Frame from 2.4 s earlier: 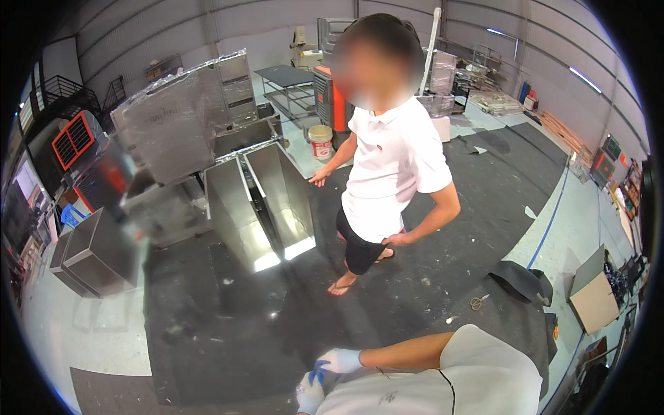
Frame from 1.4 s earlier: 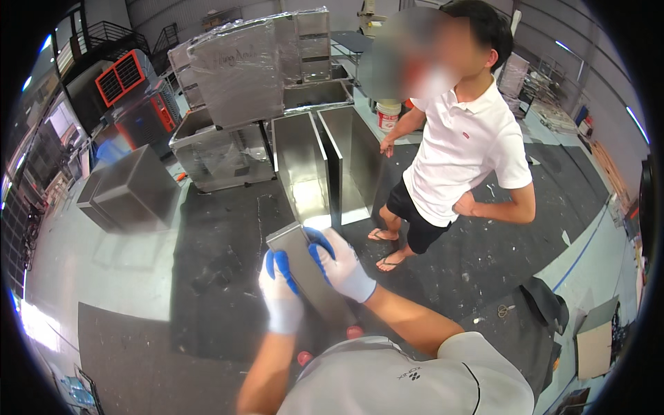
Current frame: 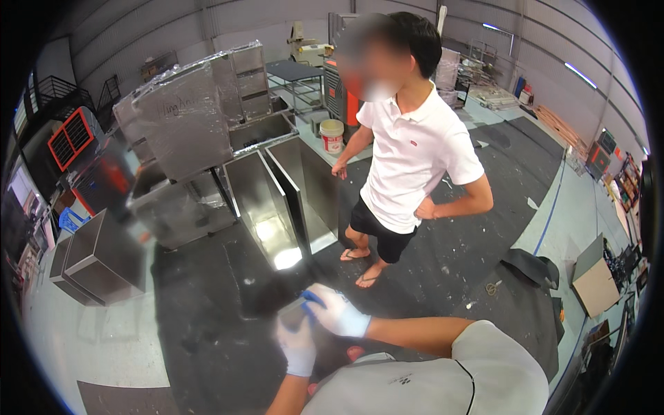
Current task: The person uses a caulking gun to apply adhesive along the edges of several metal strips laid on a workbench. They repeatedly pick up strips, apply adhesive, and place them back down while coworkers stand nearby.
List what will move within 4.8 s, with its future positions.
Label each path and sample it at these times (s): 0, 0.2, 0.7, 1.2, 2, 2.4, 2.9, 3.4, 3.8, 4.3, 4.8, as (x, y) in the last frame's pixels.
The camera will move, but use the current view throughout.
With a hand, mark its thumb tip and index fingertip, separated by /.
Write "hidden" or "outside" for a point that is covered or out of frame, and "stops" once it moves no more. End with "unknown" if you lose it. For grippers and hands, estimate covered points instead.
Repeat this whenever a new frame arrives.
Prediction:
flat steel strip: (303, 324) (302, 326) (316, 331) (332, 321) (324, 328) (340, 335) (347, 338) hidden hidden hidden hidden
left hand: (308, 316)/(297, 307) (302, 319)/(296, 309) (301, 321)/(308, 314) (327, 323)/(325, 312) (323, 329)/(321, 320) (331, 342)/(329, 337) (337, 340)/(334, 337) (331, 337)/(332, 335) (337, 337)/(337, 334) (335, 337)/(336, 336) (341, 340)/(341, 338)
right hand: (307, 305)/(305, 297) (308, 310)/(303, 301) (310, 317)/(302, 300) (333, 317)/(321, 305) (329, 314)/(320, 303) (342, 320)/(336, 310) (349, 314)/(344, 310) (342, 331)/(334, 323) (345, 332)/(340, 326) (343, 332)/(340, 327) (350, 332)/(348, 331)

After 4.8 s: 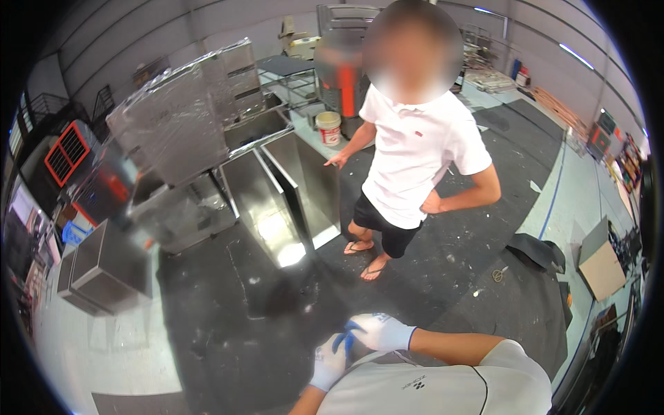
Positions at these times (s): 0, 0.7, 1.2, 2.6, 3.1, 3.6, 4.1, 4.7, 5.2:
flat steel strip: hidden hidden hidden (348, 371) (332, 381) (353, 372) (420, 406) outside outside
left hand: (346, 340)/(345, 338) (357, 343)/(357, 337) (361, 338)/(360, 338) (339, 360)/(339, 358) (290, 371)/(281, 364) (305, 342)/(308, 333) (398, 373)/(401, 368) (343, 380)/(352, 375) outside/(406, 405)
right hand: (354, 332)/(351, 330) (365, 335)/(363, 332) (364, 331)/(365, 332) (340, 354)/(342, 356) (384, 367)/(382, 370) (419, 387)/(406, 395) outside outside outside

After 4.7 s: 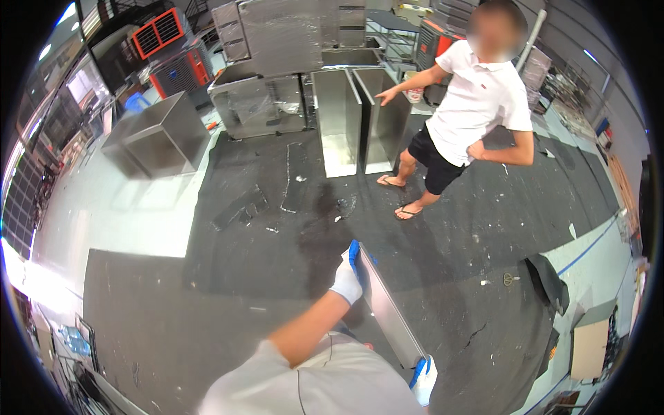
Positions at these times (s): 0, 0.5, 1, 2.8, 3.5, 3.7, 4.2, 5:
flat steel strip: (390, 313) (377, 324) (405, 296) hidden (435, 362) (435, 362) (428, 380) outside
left hand: (353, 244)/(361, 248) (393, 305)/(397, 291) (415, 286)/(412, 287) (404, 371)/(412, 364) (421, 367)/(429, 361) (421, 365)/(430, 361) (440, 380)/(430, 379) outside
right hand: (425, 359)/(418, 360) (416, 332)/(419, 334) (435, 295)/(429, 294) (449, 399)/(464, 388) (444, 368)/(445, 359) (445, 369)/(448, 356) (453, 409)/(453, 399) outside

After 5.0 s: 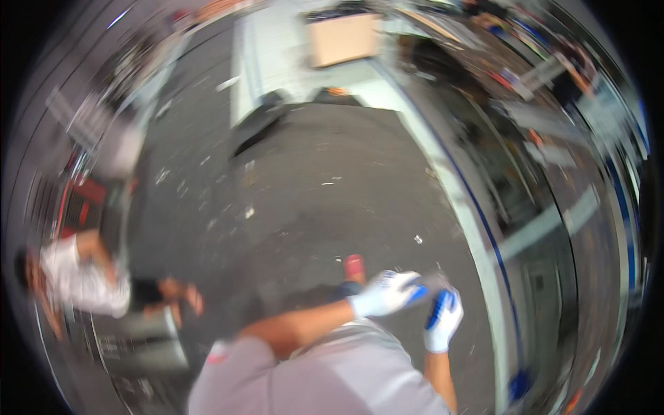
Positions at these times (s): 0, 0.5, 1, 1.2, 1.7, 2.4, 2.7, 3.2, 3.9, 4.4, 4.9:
flat steel strip: (427, 287) (401, 152) (408, 112) (435, 94) (485, 100) (547, 163) (547, 166) (549, 146) stops
left hand: (419, 290)/(418, 280) (360, 125)/(366, 127) (366, 100)/(376, 98) (393, 71)/(400, 76) (450, 78)/(452, 89) (430, 90)/(430, 93) (441, 91)/(440, 95) (446, 70)/(443, 74) (445, 45)/(448, 40) (461, 45)/(472, 42) (468, 50)/(478, 50)
right hand: (444, 292)/(438, 286) (434, 175)/(430, 182) (437, 135)/(438, 141) (455, 116)/(457, 127) (486, 120)/(484, 124) (542, 167)/(536, 176) (538, 170)/(535, 182) (499, 99)/(500, 102) (460, 89)/(458, 92) (443, 88)/(440, 98) (451, 75)/(450, 84)

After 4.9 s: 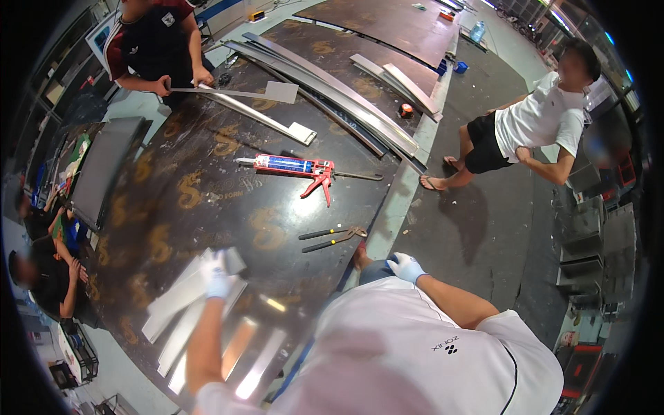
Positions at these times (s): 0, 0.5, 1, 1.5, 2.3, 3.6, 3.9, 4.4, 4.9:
steel channel strip: (192, 283) (274, 265) (275, 273) (269, 255) (266, 262) (247, 256) (241, 253) (228, 257) (228, 257)
wood-lined metal strip: hidden hidden (282, 269) (281, 254) (276, 229) (254, 244) (249, 240) (243, 255) (243, 255)
left hand: (235, 275)/(222, 252) (339, 273)/(336, 255) (284, 270)/(299, 260) (294, 251)/(285, 268) (279, 273)/(279, 278) (288, 264)/(275, 274) (294, 259)/(281, 268) (223, 276)/(206, 276) (216, 287)/(204, 269)
right hand: (386, 262)/(392, 257) (340, 252)/(336, 254) (337, 273)/(336, 278) (321, 261)/(319, 272) (317, 229)/(311, 245) (334, 239)/(335, 238) (300, 251)/(301, 241) (308, 263)/(307, 255) (348, 260)/(351, 256)

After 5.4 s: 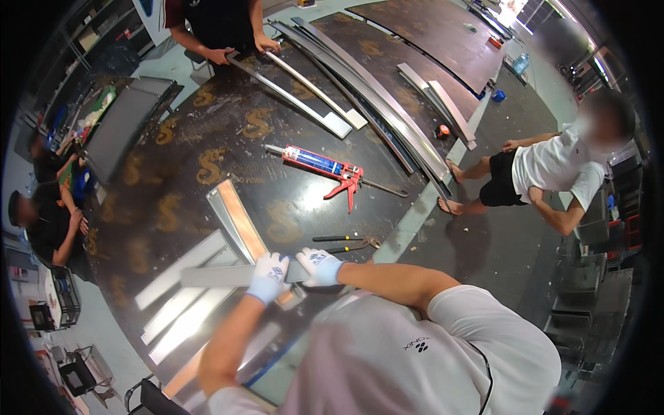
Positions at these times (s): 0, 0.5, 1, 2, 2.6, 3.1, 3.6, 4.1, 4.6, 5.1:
steel channel strip: (244, 276) (284, 228) (284, 222) (284, 244) (306, 216) (305, 224) (328, 189) stops
wood-lined metal strip: hidden hidden (313, 212) (273, 217) (280, 222) stops
red caulking gun: (334, 170) (334, 170) (334, 170) (334, 170) (334, 170) (331, 163) (368, 138) (335, 117) (338, 121) (383, 156)
left hand: (291, 283)/(286, 262) (312, 233)/(310, 235) (315, 228)/(294, 243) (301, 265)/(303, 254) (320, 233)/(318, 232) (315, 248)/(309, 246) (344, 210)/(336, 208) (341, 206)/(335, 214) (338, 204)/(332, 211) (336, 204)/(340, 211)
right hand: (305, 285)/(303, 259) (348, 259)/(347, 263) (354, 223)/(347, 236) (322, 261)/(326, 264) (344, 205)/(355, 205) (335, 174)/(324, 182) (383, 157)/(372, 158) (347, 134)/(341, 137) (352, 134)/(351, 142) (403, 173)/(404, 176)

